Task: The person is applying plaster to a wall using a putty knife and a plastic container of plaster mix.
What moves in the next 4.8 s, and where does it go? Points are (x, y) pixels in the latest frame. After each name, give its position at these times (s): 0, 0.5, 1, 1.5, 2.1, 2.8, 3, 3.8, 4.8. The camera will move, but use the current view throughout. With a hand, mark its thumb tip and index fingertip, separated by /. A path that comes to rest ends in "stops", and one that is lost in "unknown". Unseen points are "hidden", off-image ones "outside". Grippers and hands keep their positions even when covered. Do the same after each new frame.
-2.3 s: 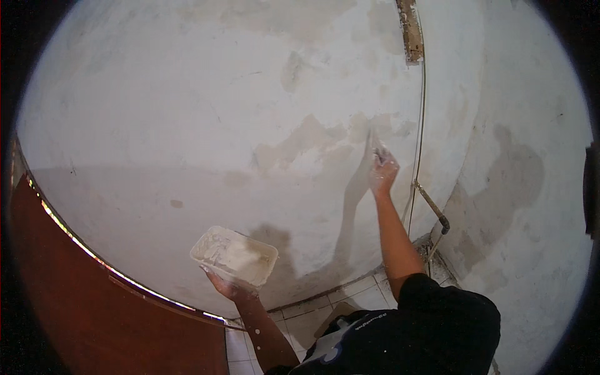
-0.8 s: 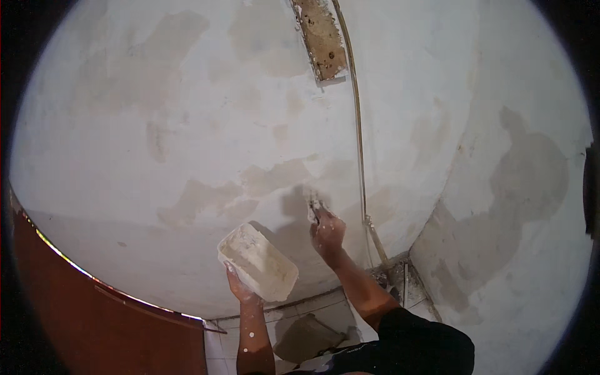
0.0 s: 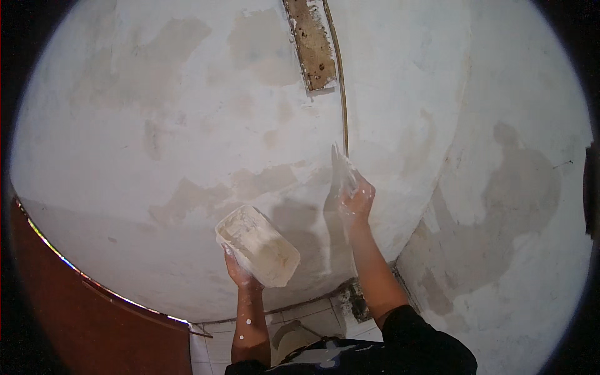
plaster-covered putty knife: (345, 171) (324, 188) (333, 190) (321, 171) (348, 181) (340, 221) (326, 243) (306, 259) (317, 229)
left hand: (223, 248)/(235, 230) (226, 243)/(238, 225) (227, 244)/(238, 225) (222, 248)/(234, 226) (224, 247)/(235, 228) (231, 244)/(244, 224) (232, 242)/(248, 227) (239, 242)/(248, 228) (221, 237)/(238, 222)
right hand: (346, 182)/(351, 173) (329, 210)/(327, 195) (338, 205)/(339, 192) (328, 191)/(332, 173) (346, 194)/(346, 182) (339, 229)/(341, 217) (338, 243)/(335, 233) (312, 256)/(302, 250) (322, 239)/(330, 229)

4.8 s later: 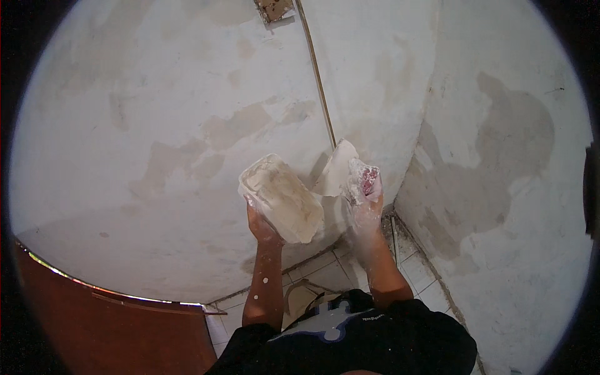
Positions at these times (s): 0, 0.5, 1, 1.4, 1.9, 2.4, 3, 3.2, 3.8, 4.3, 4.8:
rectangular plastic plaster container: (281, 199) (286, 190) (294, 182) (292, 183) (290, 181) (292, 182) (316, 190) (314, 189) (323, 194) (305, 199) (248, 189)
plaster-covered putty knife: (345, 172) (345, 174) (343, 186) (334, 188) (352, 173) (351, 174) (352, 170) (353, 170) (354, 171) (354, 156) (288, 42)
left hand: (247, 199)/(260, 178) (253, 189)/(264, 172) (262, 181)/(273, 165) (263, 180)/(273, 166) (259, 182)/(268, 166) (263, 186)/(271, 169) (292, 186)/(296, 170) (290, 183)/(298, 170) (299, 182)/(306, 172) (273, 189)/(290, 175) (211, 196)/(223, 172)
right hand: (352, 182)/(358, 171) (349, 185)/(352, 175) (340, 200)/(348, 184) (336, 200)/(337, 189) (354, 181)/(354, 176) (359, 180)/(362, 168) (356, 184)/(360, 170) (358, 181)/(359, 172) (360, 182)/(360, 172) (363, 169)/(365, 153) (293, 72)/(296, 53)

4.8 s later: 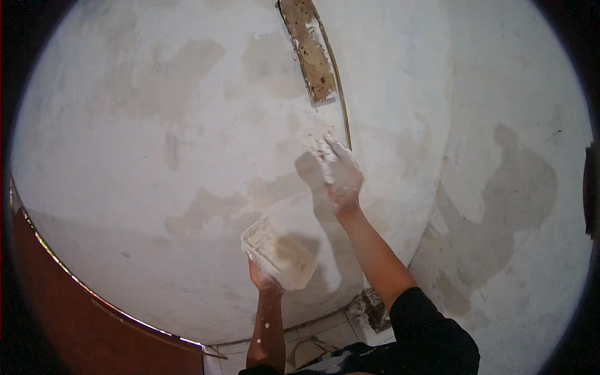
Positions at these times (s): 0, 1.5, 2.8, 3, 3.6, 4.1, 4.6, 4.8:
rectangular plastic plaster container: (280, 253) (256, 249) (259, 248) (258, 248) (248, 249) stops
plaster-covered putty knife: (322, 139) (304, 166) (307, 174) (306, 172) (297, 187) (288, 163) (276, 135) (275, 165)
left hand: (249, 254)/(260, 236) (224, 258)/(232, 236) (223, 260)/(233, 236) (223, 259)/(232, 235) (221, 266)/(224, 243) (221, 269)/(222, 246) stops
right hand: (325, 164)/(328, 150) (323, 177)/(311, 166) (323, 190)/(312, 178) (322, 183)/(308, 172) (310, 199)/(300, 191) (305, 176)/(299, 162) (289, 157)/(283, 146) (278, 188)/(277, 171)

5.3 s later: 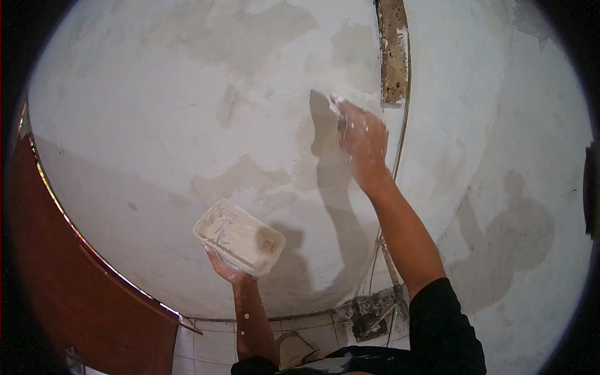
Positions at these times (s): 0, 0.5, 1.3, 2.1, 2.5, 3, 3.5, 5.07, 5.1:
plaster-covered putty knife: (336, 101) (298, 184) (296, 165) (345, 112) (327, 172) (340, 98) (335, 151) (295, 174) (294, 167)
left hand: (205, 248)/(215, 225) (205, 247)/(214, 225) (205, 246)/(216, 221) (208, 246)/(219, 219) (207, 245)/(220, 219) (205, 245)/(215, 219) (203, 246)/(212, 218) (202, 254)/(205, 233) (201, 255)/(204, 234)
right hand: (340, 123)/(337, 106) (303, 201)/(299, 189) (306, 176)/(294, 160) (344, 144)/(335, 132) (337, 187)/(334, 172) (356, 123)/(354, 115) (352, 169)/(342, 157) (304, 189)/(299, 177) (304, 185)/(298, 171)

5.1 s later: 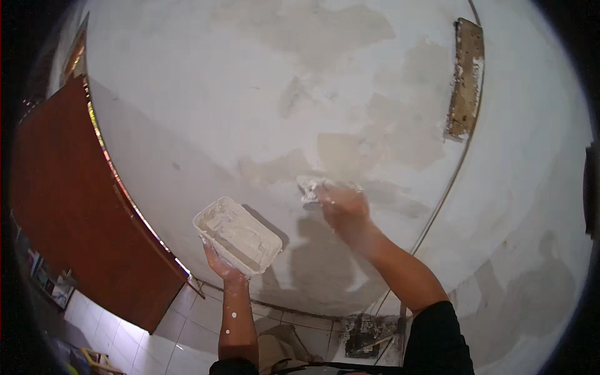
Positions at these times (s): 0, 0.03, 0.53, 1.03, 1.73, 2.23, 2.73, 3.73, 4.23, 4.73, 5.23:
rectangular plastic plaster container: (237, 235) (237, 236) (230, 230) (220, 220) (203, 203) (176, 190) (168, 204) (171, 207) (174, 211) stops
plaster-covered putty knife: (319, 187) (318, 180) (295, 143) (339, 99) (287, 118) (246, 161) (282, 104) (269, 99) (268, 163) (260, 176) (254, 106)
left hand: (203, 240)/(215, 219) (203, 240)/(214, 220) (196, 237)/(207, 216) (184, 224)/(199, 204) (169, 207)/(185, 185) (145, 199)/(159, 175) (140, 215)/(152, 190) (141, 206)/(160, 191) (147, 210)/(161, 194) stops
right hand: (323, 207)/(322, 192) (323, 203)/(321, 186) (287, 162)/(289, 145) (345, 124)/(339, 107) (292, 134)/(288, 123) (260, 165)/(258, 153) (287, 122)/(290, 117) (274, 116)/(273, 110) (266, 177)/(269, 166) (259, 192)/(259, 178) (260, 129)/(258, 115)

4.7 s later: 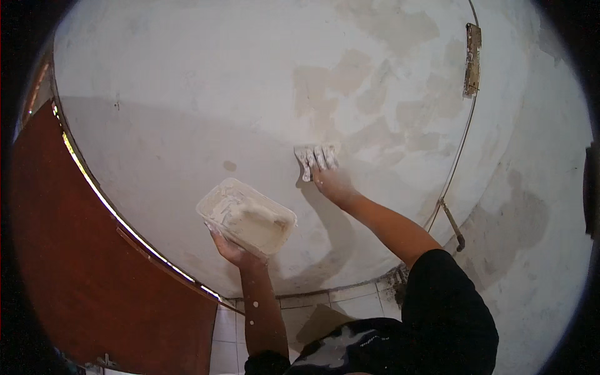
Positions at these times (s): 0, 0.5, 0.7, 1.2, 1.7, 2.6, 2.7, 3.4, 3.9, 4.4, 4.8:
rectangular plastic plaster container: (247, 218) (244, 220) (243, 221) (247, 226) (279, 225) (267, 229) (262, 229) (240, 228) (222, 224) (205, 222) (196, 221)
plaster-covered putty knife: (316, 156) (317, 84) (320, 154) (319, 202) (326, 204) (324, 205) (323, 199) (267, 205) (248, 209) (231, 203) (213, 201)
left hand: (213, 230)/(218, 206) (209, 230)/(217, 205) (210, 229)/(218, 205) (213, 229)/(227, 210) (244, 224)/(256, 211) (236, 236)/(247, 219) (233, 237)/(240, 220) (213, 234)/(216, 223) (197, 228)/(204, 216) (178, 230)/(184, 216) (168, 229)/(174, 218)
right hand: (319, 171)/(315, 158) (328, 106)/(322, 92) (318, 168)/(315, 152) (328, 203)/(325, 197) (339, 214)/(337, 205) (330, 207)/(328, 205) (335, 197)/(329, 195) (286, 207)/(280, 201) (268, 209)/(265, 203) (254, 221)/(243, 200) (235, 217)/(223, 199)

